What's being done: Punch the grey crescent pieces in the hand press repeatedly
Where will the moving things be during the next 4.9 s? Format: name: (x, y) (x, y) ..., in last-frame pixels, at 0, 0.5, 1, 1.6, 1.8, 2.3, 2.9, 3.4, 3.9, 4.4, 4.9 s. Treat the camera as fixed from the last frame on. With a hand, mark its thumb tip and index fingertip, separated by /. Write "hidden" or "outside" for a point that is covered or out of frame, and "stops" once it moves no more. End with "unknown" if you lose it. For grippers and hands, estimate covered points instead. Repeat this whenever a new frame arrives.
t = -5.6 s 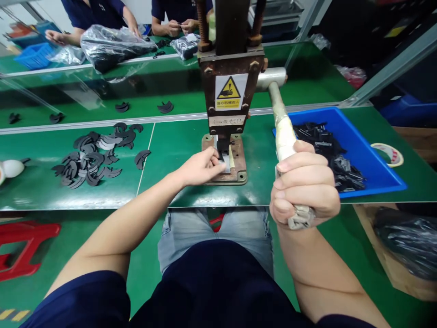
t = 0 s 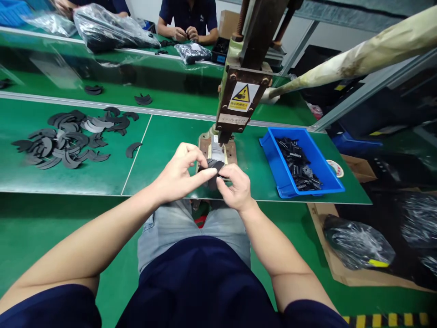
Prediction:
tape-wrapped press lever: (348, 62) (348, 62) (348, 62) (348, 62) (348, 62) (348, 62) (348, 62) (348, 62) (316, 98) (287, 130) (278, 131)
grey crescent piece: (215, 169) (218, 176) (187, 106) (180, 102) stops
grey crescent piece: (210, 168) (209, 175) (182, 107) (180, 101) stops
small black plastic strip: hidden hidden hidden hidden hidden hidden (217, 177) (211, 181) (216, 149) stops
left hand: (212, 170)/(205, 167) (216, 169)/(207, 174) (188, 109)/(186, 114) (185, 143)/(181, 144) (185, 156)/(182, 155) (187, 160)/(183, 157) (199, 168)/(198, 170) (208, 183)/(208, 179) (211, 151)/(213, 150) (213, 151)/(217, 151) (141, 143)/(136, 140)
right hand: (218, 180)/(217, 177) (219, 183)/(219, 176) (248, 177)/(249, 171) (262, 175)/(258, 181) (296, 163)/(299, 162) (295, 158)/(303, 154) (228, 182)/(229, 178) (217, 185)/(217, 179) unknown

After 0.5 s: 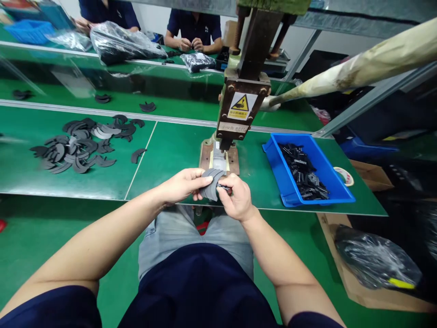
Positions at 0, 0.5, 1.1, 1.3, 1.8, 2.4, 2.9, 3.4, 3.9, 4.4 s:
tape-wrapped press lever: (348, 73) (348, 73) (348, 73) (348, 73) (348, 73) (348, 73) (348, 73) (315, 108) (285, 139) (277, 139)
grey crescent piece: (216, 184) (189, 114) (182, 110) stops
grey crescent piece: (208, 182) (185, 114) (183, 109) stops
small black plastic strip: hidden hidden hidden hidden hidden (217, 183) (211, 188) (218, 155) stops
left hand: (215, 177)/(207, 181) (190, 117)/(188, 121) (187, 149)/(184, 150) (187, 162)/(184, 161) (189, 166)/(185, 163) (199, 174)/(198, 177) (207, 190)/(208, 186) (213, 157)/(214, 156) (214, 158)/(218, 157) (145, 149)/(140, 146)
right hand: (219, 191)/(219, 183) (250, 184)/(251, 178) (263, 182)/(259, 189) (300, 170)/(303, 169) (299, 165)/(307, 161) (228, 190)/(229, 185) (217, 192)/(217, 186) unknown

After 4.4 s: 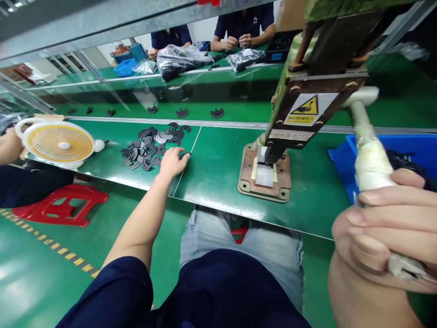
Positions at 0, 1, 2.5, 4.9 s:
tape-wrapped press lever: (371, 158) (371, 162) (387, 165) (367, 161)
grey crescent piece: (184, 154) (236, 161) (261, 160) (264, 166)
left hand: (190, 155)/(187, 152) (239, 164)/(236, 163) (270, 165)/(262, 165) (164, 148)/(160, 159)
right hand: (362, 233)/(350, 236) (358, 236)/(352, 235) (365, 242)/(359, 240) (361, 239)/(362, 237)

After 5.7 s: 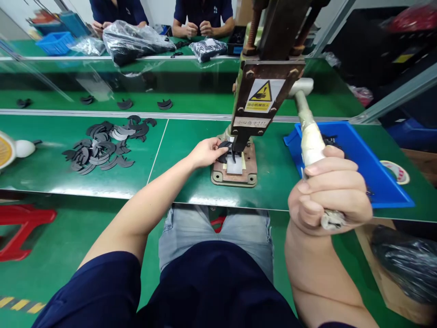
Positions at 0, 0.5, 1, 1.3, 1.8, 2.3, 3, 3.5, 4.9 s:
tape-wrapped press lever: (312, 141) (310, 140) (357, 88) (392, 50) stops
grey crescent piece: (234, 154) (234, 154) (232, 153) (227, 165) (228, 185) (225, 185) (194, 101) stops
small black plastic strip: (234, 154) (234, 154) (234, 155) (233, 165) (238, 184) (234, 187) hidden hidden hidden
grey crescent piece: (225, 147) (224, 149) (222, 153) (214, 164) (216, 181) (218, 182) (194, 99) stops
left hand: (229, 149)/(221, 151) (234, 150)/(222, 151) (232, 148)/(220, 153) (225, 159)/(213, 165) (231, 179)/(217, 181) (227, 186)/(216, 168) (207, 115)/(206, 119) (201, 169)/(201, 162) (231, 204)/(233, 200)

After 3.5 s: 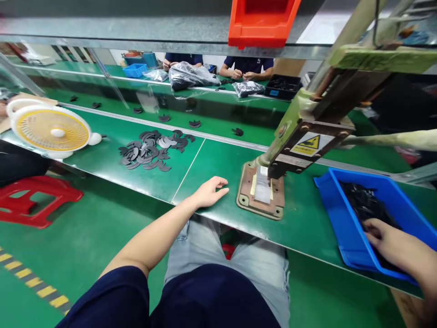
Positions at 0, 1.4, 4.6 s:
small black plastic strip: hidden (263, 228) (265, 183)
left hand: (228, 190)/(229, 184) (260, 234)/(262, 230) (168, 161)/(165, 162)
right hand: (357, 218)/(369, 225) (270, 232)/(259, 216) unknown

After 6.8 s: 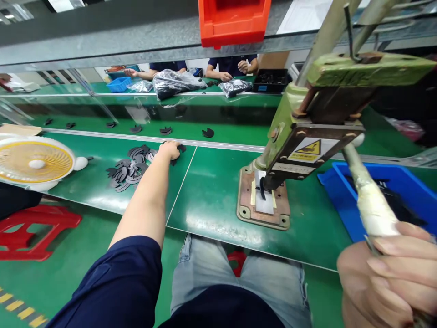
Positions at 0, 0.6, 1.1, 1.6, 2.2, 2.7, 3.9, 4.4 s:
tape-wrapped press lever: hidden (375, 207) (384, 214) (387, 217) (374, 213) (368, 208) hidden outside
small black plastic strip: (264, 190) (264, 190) (264, 190) (264, 190) (264, 190) (264, 190) (261, 191) (264, 217)
grey crescent piece: (262, 188) (262, 188) (262, 188) (262, 188) (262, 188) (262, 188) (262, 189) (263, 215)
grey crescent piece: (180, 149) (205, 153) (234, 191) (230, 192) (250, 182) (250, 182) (251, 183) (249, 212)
left hand: (181, 152)/(181, 145) (205, 155)/(203, 154) (231, 188)/(232, 186) (227, 195)/(225, 192) (256, 187)/(247, 188) (257, 185)/(248, 185) (260, 187)/(249, 187) (260, 211)/(243, 210)

